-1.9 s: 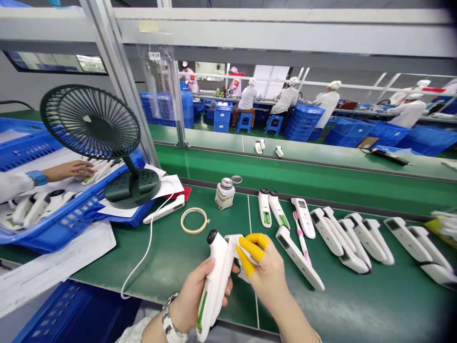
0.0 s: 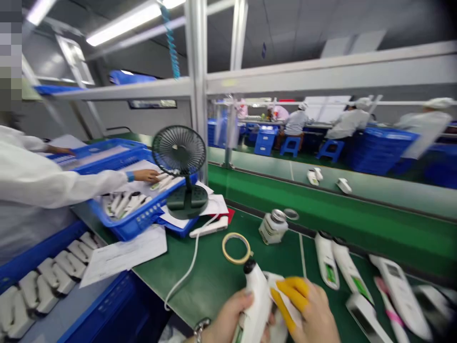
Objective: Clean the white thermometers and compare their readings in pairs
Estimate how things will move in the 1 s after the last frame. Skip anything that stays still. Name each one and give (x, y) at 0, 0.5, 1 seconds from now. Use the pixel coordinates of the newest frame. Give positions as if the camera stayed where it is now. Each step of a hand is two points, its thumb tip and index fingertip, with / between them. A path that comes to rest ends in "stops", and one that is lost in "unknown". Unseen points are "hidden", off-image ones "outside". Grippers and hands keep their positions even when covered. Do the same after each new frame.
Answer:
white cleaning cloth: (283, 305) (285, 314) outside
left hand: (249, 290)/(267, 311) (252, 291)/(270, 323) (249, 284)/(268, 306)
right hand: (280, 306)/(274, 297) (279, 311)/(271, 308) (264, 340)/(263, 342)

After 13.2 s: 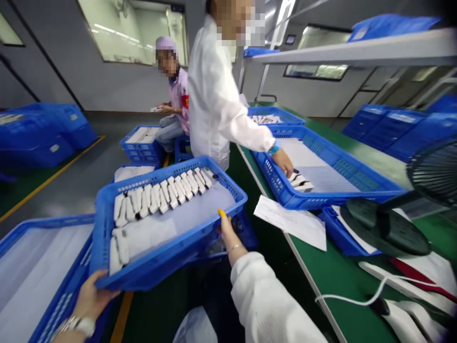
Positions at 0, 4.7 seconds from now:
blue plastic tray of thermometers: (166, 217) (182, 196)
left hand: (110, 266)/(116, 265) (109, 235)/(115, 238)
right hand: (221, 213)/(221, 214) (195, 248)/(196, 248)

